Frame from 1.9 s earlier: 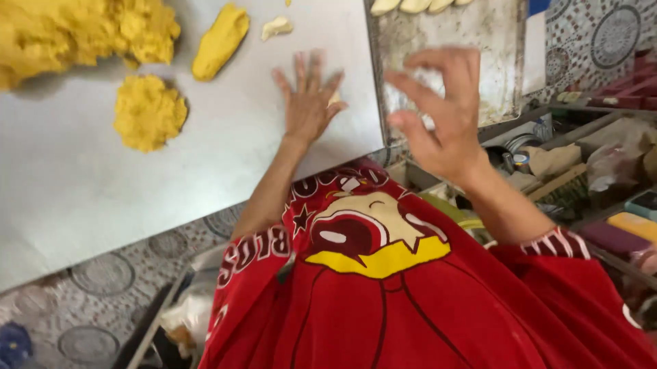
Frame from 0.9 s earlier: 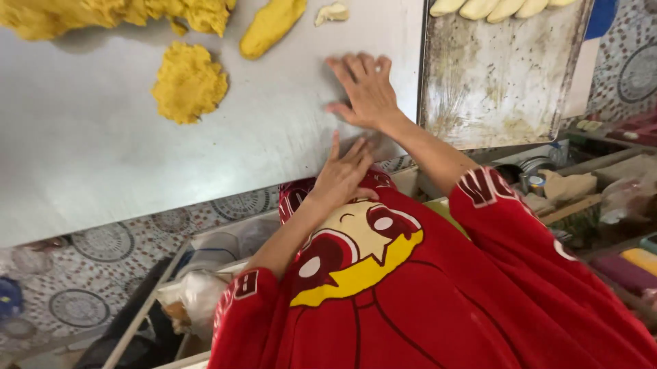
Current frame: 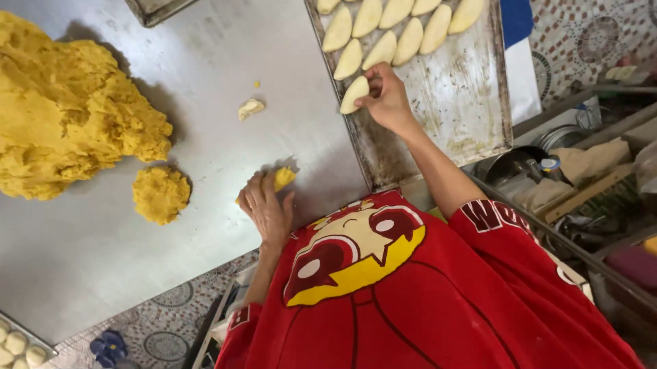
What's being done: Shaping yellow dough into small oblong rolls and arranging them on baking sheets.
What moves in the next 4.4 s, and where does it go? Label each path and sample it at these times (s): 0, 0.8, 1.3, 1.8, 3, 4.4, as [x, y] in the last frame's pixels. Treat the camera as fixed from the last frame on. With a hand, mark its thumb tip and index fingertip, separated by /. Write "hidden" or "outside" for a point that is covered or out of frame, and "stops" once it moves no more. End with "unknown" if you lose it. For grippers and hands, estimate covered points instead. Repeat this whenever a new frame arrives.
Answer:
pale dough roll: [250, 108] [250, 108] [263, 115] [242, 202] [251, 241] hidden
yellow dough log: [271, 184] [274, 187] [207, 173] stops
small yellow dough piece: hidden hidden [333, 144] [260, 218] [253, 247] hidden
left hand: [290, 191]/[271, 175] [259, 205]/[254, 193] [267, 112]/[257, 102] [250, 203]/[250, 197] [225, 244]/[256, 217] [269, 227]/[254, 210]
right hand: [354, 103]/[366, 81] [281, 191]/[279, 172] [306, 160]/[310, 135] [235, 219]/[232, 205] [263, 260]/[258, 228] [267, 190]/[272, 151]

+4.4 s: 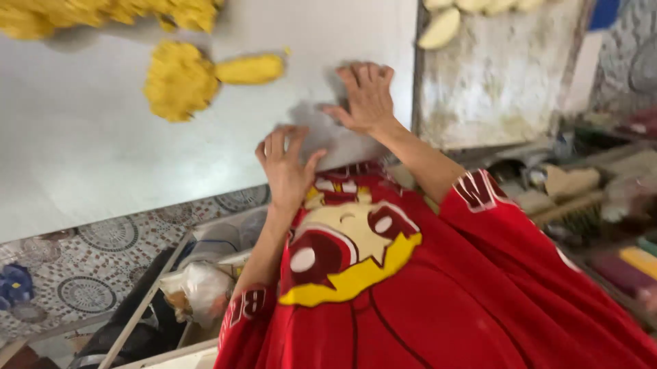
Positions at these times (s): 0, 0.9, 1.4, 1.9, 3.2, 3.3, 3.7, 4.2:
pale dough roll: hidden hidden [426, 96] [476, 27] [481, 15] stops
pale dough roll: hidden hidden hidden hidden hidden hidden outside [310, 84]
yellow dough log: [249, 70] [249, 70] [285, 77] [307, 83] [272, 35] stops
small yellow dough piece: hidden hidden hidden hidden [457, 37] [469, 19] outside [330, 101]
left hand: [327, 142]/[309, 120] [356, 166]/[368, 153] [298, 90]/[290, 66] [343, 68]/[313, 25] outside outside outside [311, 94]/[312, 83]
right hand: [326, 102]/[339, 61] [341, 110]/[355, 67] [418, 109]/[432, 88] [471, 26]/[497, 7] [444, 25]/[448, 37] [449, 15]/[460, 25] outside [325, 119]/[336, 83]

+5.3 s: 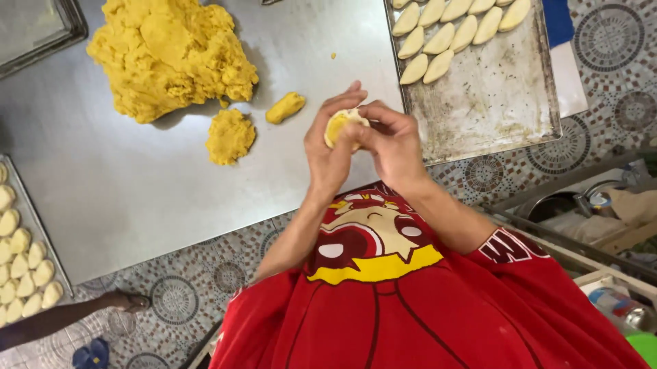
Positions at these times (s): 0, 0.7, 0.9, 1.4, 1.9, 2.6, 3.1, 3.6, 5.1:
pale dough roll: [345, 128] [383, 146] [372, 148] [353, 154] [366, 151] [405, 135] [459, 69] [464, 55] [464, 55]
yellow dough log: [285, 108] [285, 108] [285, 108] [285, 108] [285, 108] [296, 105] [309, 123] [320, 133] [295, 86]
left hand: [358, 125]/[356, 95] [403, 141]/[406, 119] [387, 157]/[369, 111] [339, 182]/[298, 142] [380, 222]/[370, 185] [303, 111]/[295, 97] [327, 96]/[300, 76] [320, 143]/[315, 120] outside
right hand: [348, 133]/[351, 113] [380, 153]/[386, 144] [380, 124]/[384, 110] [314, 139]/[325, 116] [378, 157]/[373, 150] [404, 143]/[409, 129] [458, 70]/[470, 51] [311, 140]/[315, 115] outside

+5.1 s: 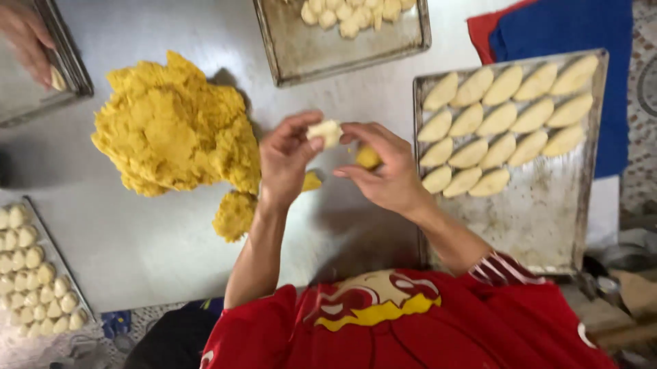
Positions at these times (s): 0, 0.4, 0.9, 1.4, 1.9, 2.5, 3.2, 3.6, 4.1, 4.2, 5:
pale dough roll: [325, 133] [323, 196] [300, 254] [320, 270] [326, 319] [377, 226] [356, 248] [371, 233] [355, 244] [373, 230] [515, 179]
yellow dough log: [309, 181] [309, 181] [309, 181] [309, 181] [309, 181] [309, 181] [309, 181] [309, 181] [309, 181] [309, 181] [329, 247]
small yellow dough piece: [368, 156] [344, 211] [297, 261] [315, 276] [300, 321] hidden hidden hidden hidden hidden hidden
left hand: [323, 133]/[314, 113] [320, 202]/[324, 198] [301, 256]/[301, 246] [303, 298]/[289, 265] [314, 340]/[336, 309] [384, 242]/[369, 212] [305, 251]/[302, 240] [351, 263]/[359, 254] [338, 266]/[348, 253] [302, 217]/[308, 202] [339, 259]/[328, 239]
right hand: [333, 166]/[345, 130] [332, 221]/[339, 194] [297, 261]/[302, 244] [311, 277]/[316, 256] [330, 321]/[336, 308] [385, 234]/[386, 225] [318, 230]/[334, 197] [376, 227]/[374, 224] [338, 233]/[351, 196] [371, 240]/[376, 210] [512, 183]/[537, 163]

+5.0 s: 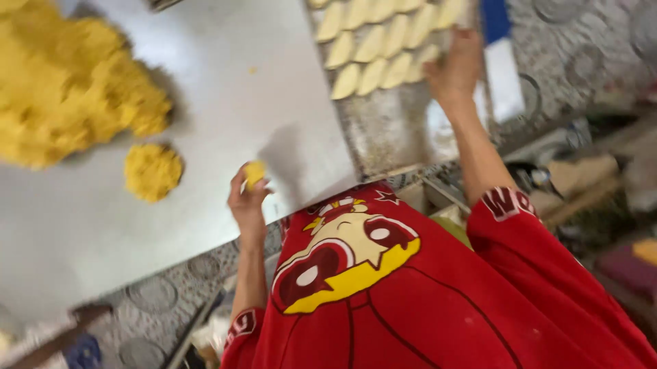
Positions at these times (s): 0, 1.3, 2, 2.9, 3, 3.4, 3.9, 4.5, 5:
pale dough roll: hidden hidden [278, 152] [260, 186] [251, 187] [249, 197] [294, 234] [293, 154] [279, 173]
yellow dough log: [254, 174] [220, 105] stops
small yellow dough piece: hidden [311, 111] [305, 144] [256, 195] [253, 192] [250, 201] hidden hidden hidden
left hand: [263, 180]/[250, 164] outside [285, 150]/[283, 150] [251, 196]/[246, 175] [247, 189]/[239, 172] [220, 184]/[255, 165] [334, 238]/[316, 191] [294, 167]/[288, 161] [248, 204]/[238, 189]
right hand: [420, 70]/[436, 40] [296, 116]/[301, 114] [287, 158]/[285, 137] [250, 191]/[254, 169] [246, 196]/[250, 170] [256, 208]/[253, 180] [292, 228]/[298, 222] [295, 157]/[299, 153] [239, 158]/[251, 125]

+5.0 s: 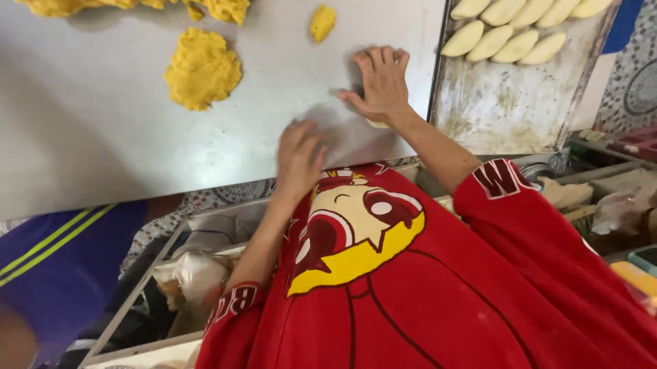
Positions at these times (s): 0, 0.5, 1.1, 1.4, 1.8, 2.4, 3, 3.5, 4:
pale dough roll: [515, 46] [515, 46] [515, 46] [515, 46] [515, 46] [523, 39] [502, 47] [523, 33] [515, 38]
pale dough roll: [543, 48] [543, 48] [543, 48] [543, 48] [543, 48] [543, 48] [536, 40] [583, 27] [546, 36]
pale dough roll: [378, 123] [388, 116] [407, 123] [561, 77] [577, 37] [567, 39] [593, 50] [611, 33] hidden
yellow dough log: [322, 24] [322, 24] [322, 24] [331, 44] [339, 92] [331, 88] stops
left hand: [327, 148]/[324, 128] [370, 165]/[382, 156] [316, 40]/outside [341, 57]/[339, 32] [349, 99]/[338, 83] [514, 54]/[528, 43] [542, 41]/[548, 24] [547, 89]/[596, 37] [377, 78]/[375, 37]
right hand: [344, 94]/[358, 60] [392, 129]/[395, 119] [405, 134]/[418, 124] [556, 87]/[579, 68] [574, 40]/[604, 22] [572, 47]/[596, 9] [590, 54]/[612, 36] [592, 51]/[629, 18] [541, 37]/outside

